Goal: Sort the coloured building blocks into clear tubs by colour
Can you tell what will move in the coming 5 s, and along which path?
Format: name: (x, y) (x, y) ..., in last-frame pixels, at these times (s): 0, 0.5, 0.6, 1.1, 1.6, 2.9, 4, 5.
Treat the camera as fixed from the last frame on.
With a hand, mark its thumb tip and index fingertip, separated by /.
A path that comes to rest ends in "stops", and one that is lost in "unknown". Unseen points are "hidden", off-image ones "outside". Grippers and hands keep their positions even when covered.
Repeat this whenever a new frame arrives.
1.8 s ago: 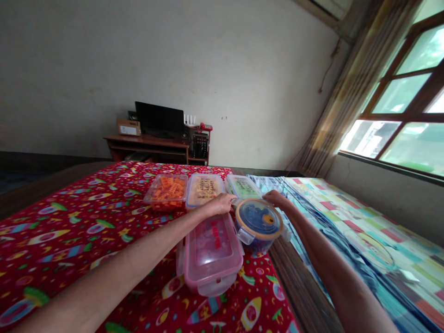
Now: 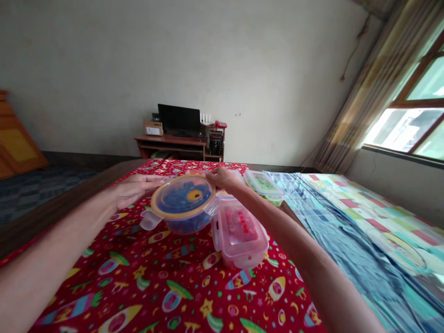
round tub of blue blocks with yellow-rimmed lid: (184, 203) (180, 215) stops
clear rectangular tub of green blocks: (264, 190) (264, 190) (264, 190) (264, 190) (261, 190) (286, 232) (280, 230) (278, 230)
clear printed lid with purple seal: (264, 183) (264, 183) (264, 183) (264, 183) (262, 182) (284, 215) (281, 215) (279, 219)
left hand: (174, 185)/(171, 183) (168, 194)/(167, 192) (160, 189)/(161, 186) (173, 186)/(177, 184) (180, 193)/(183, 192) (253, 217)/(260, 220) (257, 248)/(263, 239) (266, 315)/(281, 311)
right hand: (207, 176)/(211, 185) (229, 178)/(225, 181) (263, 172)/(260, 174) (278, 198)/(282, 201) (280, 195)/(281, 199) (315, 225)/(315, 233) (303, 220)/(297, 224) (303, 225)/(301, 227)

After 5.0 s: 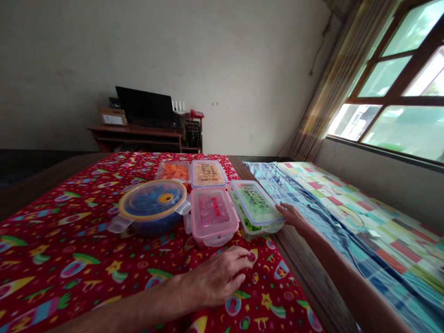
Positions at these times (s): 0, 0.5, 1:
left hand: (244, 278)/(256, 273) (177, 249)/(179, 254) (152, 239)/(137, 220)
right hand: (275, 204)/(275, 206) (240, 226)/(235, 210) (229, 239)/(226, 218)

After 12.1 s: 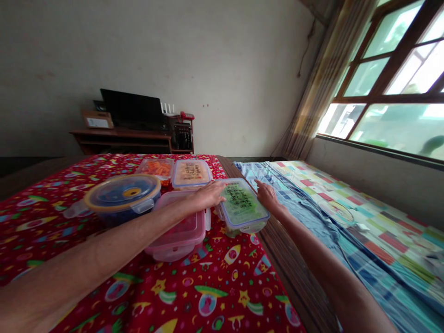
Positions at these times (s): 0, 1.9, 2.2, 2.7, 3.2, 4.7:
clear rectangular tub of green blocks: (242, 211) (236, 209) (232, 201) (228, 187) (223, 175) (198, 174)
clear printed lid with purple seal: (242, 202) (235, 201) (232, 193) (228, 181) (222, 170) (206, 169)
pink-lidded tub of red blocks: (176, 228) (176, 228) (176, 228) (176, 228) (176, 228) (194, 216)
right hand: (256, 191)/(250, 185) (251, 229)/(239, 210) (246, 224)/(239, 203) (239, 205)/(234, 188) (233, 188)/(228, 176) (210, 207)/(211, 191)

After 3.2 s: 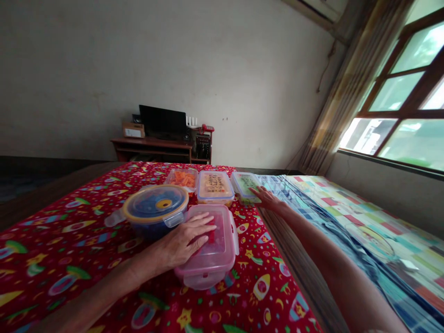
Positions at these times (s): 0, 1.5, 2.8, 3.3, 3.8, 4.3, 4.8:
round tub of blue blocks with yellow-rimmed lid: (156, 210) (156, 210) (159, 211) (171, 190) (262, 203) (261, 216) (261, 214)
pink-lidded tub of red blocks: (207, 245) (222, 233) (218, 235) stops
right hand: (255, 204)/(250, 189) (239, 226)/(237, 207) (177, 197)/(176, 190) (200, 180)/(198, 170) (280, 193)/(274, 184) (273, 202)/(270, 196) (272, 200)/(269, 196)

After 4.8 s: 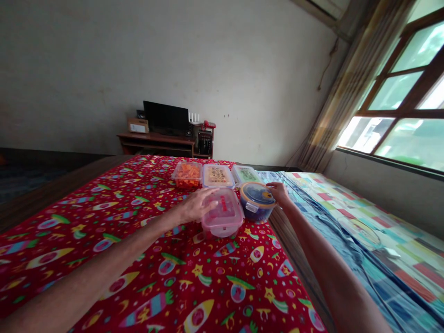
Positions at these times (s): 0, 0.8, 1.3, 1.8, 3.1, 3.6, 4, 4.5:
left hand: (218, 203)/(220, 191) (147, 215)/(156, 209) (150, 222)/(161, 222) stops
right hand: (267, 189)/(265, 186) (161, 277)/(147, 275) (155, 272)/(140, 272) stops

